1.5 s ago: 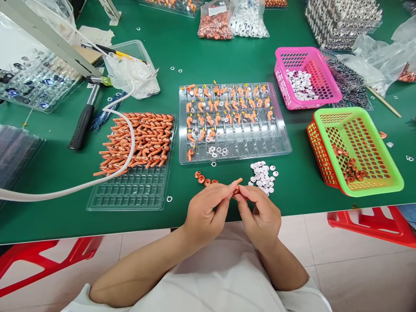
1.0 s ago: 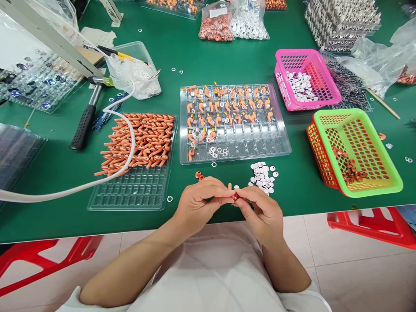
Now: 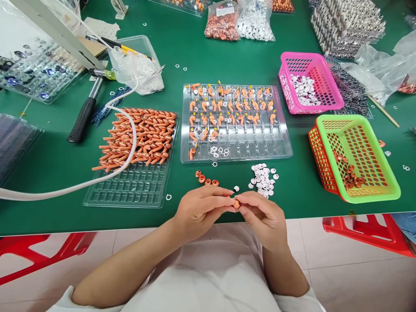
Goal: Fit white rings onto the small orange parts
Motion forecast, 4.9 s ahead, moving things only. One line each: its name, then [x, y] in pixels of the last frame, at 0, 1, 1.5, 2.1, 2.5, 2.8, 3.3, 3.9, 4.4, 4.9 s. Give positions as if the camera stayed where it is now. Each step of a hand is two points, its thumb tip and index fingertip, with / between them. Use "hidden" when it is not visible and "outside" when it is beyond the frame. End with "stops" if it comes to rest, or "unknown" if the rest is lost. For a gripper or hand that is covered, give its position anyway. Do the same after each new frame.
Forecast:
left hand: [230, 205]/[237, 205] [228, 209]/[240, 206] [227, 207]/[240, 206] [226, 208]/[239, 204] [227, 213]/[239, 206] [227, 215]/[238, 208] [229, 215]/[238, 208] [227, 217]/[239, 210] stops

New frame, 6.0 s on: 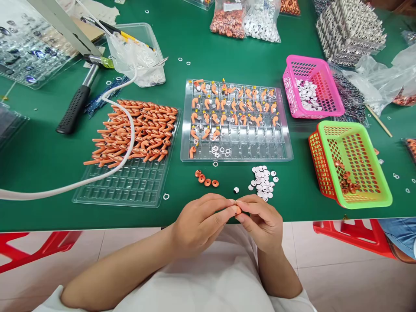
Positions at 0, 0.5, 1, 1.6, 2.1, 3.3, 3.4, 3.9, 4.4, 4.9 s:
orange earbud shell with stem: [237, 210] [235, 208] [233, 209] [233, 205] [233, 206] [228, 206] [230, 207] [236, 212] stops
left hand: [226, 217]/[241, 212] [226, 217]/[239, 210] [224, 217]/[237, 211] [222, 211]/[239, 207] [237, 210]/[233, 213] [236, 211]/[235, 210] [237, 212]/[237, 211] [232, 215]/[241, 214] [234, 219]/[240, 216] [234, 221]/[242, 219]

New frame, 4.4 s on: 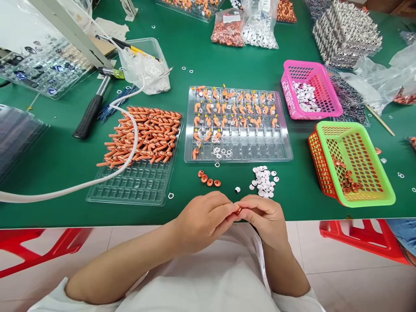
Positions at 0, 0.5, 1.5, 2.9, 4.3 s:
left hand: [235, 215]/[240, 213] [235, 218]/[242, 215] [233, 213]/[239, 212] [236, 208]/[228, 209] [235, 223]/[237, 203]
right hand: [240, 213]/[239, 207] [239, 214]/[239, 209] [242, 213]/[238, 207] [232, 216]/[231, 198] [235, 220]/[231, 202]

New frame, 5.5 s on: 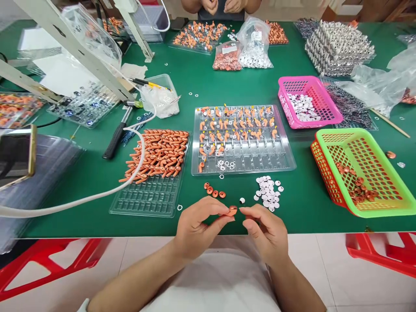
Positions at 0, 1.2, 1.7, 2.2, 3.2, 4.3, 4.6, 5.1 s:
orange earbud part with wired white disc: [253, 134] [253, 134] [253, 134] [253, 134] [244, 143] [238, 232] [237, 220] [252, 219]
left hand: [232, 216]/[234, 215] [143, 183]/[146, 184] [148, 182]/[145, 186] [155, 184]/[147, 187] [222, 200]/[226, 190] [244, 221]/[242, 221] [236, 210]/[239, 207] [237, 222]/[252, 225]
right hand: [244, 220]/[239, 213] [233, 220]/[225, 214] [235, 217]/[226, 216] [263, 208]/[256, 205] [250, 147]/[247, 148] [247, 230]/[239, 234] [244, 231]/[235, 238] [245, 229]/[243, 211]

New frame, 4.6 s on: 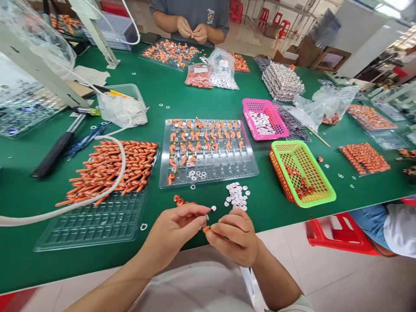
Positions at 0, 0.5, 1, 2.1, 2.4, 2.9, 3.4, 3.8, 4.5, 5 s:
orange earbud part with wired white disc: [207, 227] [219, 223] [215, 222] [205, 248] [208, 245] [217, 224] [220, 229] [222, 236] [217, 239] [214, 238]
left hand: [205, 218]/[209, 214] [206, 229]/[219, 228] [204, 226]/[209, 224] [207, 248]/[203, 253] [205, 246]/[203, 253] [191, 196]/[192, 200] [192, 159]/[192, 161] [196, 171]/[204, 171] [214, 233]/[221, 232] [213, 231]/[218, 231]
right hand: [214, 237]/[204, 246] [213, 234]/[211, 216] [215, 225]/[212, 226] [206, 255]/[209, 252] [206, 252]/[210, 252] [219, 224]/[220, 231] [225, 231]/[221, 233] [228, 236]/[221, 237] [218, 235]/[218, 237] [215, 233]/[215, 236]

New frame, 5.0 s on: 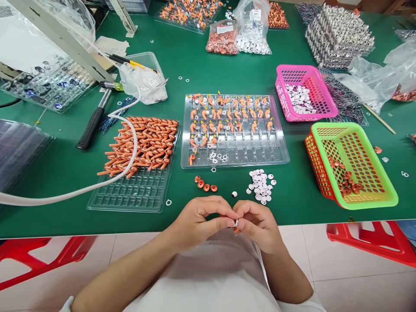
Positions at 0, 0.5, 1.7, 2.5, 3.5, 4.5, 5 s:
orange earbud part with wired white disc: [237, 228] [237, 230] [243, 228] [243, 229] [243, 227] [244, 223] [240, 227]
small white ring: [236, 223] [236, 223] [243, 221] [243, 222] [242, 219] [242, 214] [238, 219]
left hand: [236, 221]/[241, 222] [235, 221]/[240, 222] [242, 219]/[246, 221] [241, 221]/[246, 222] [241, 219]/[244, 221] [234, 217]/[240, 218] [229, 211]/[233, 216]
right hand: [238, 223]/[237, 224] [237, 224]/[237, 225] [244, 223]/[242, 221] [244, 222]/[241, 221] [242, 220]/[240, 220] [244, 215]/[243, 218] [239, 221]/[240, 225]

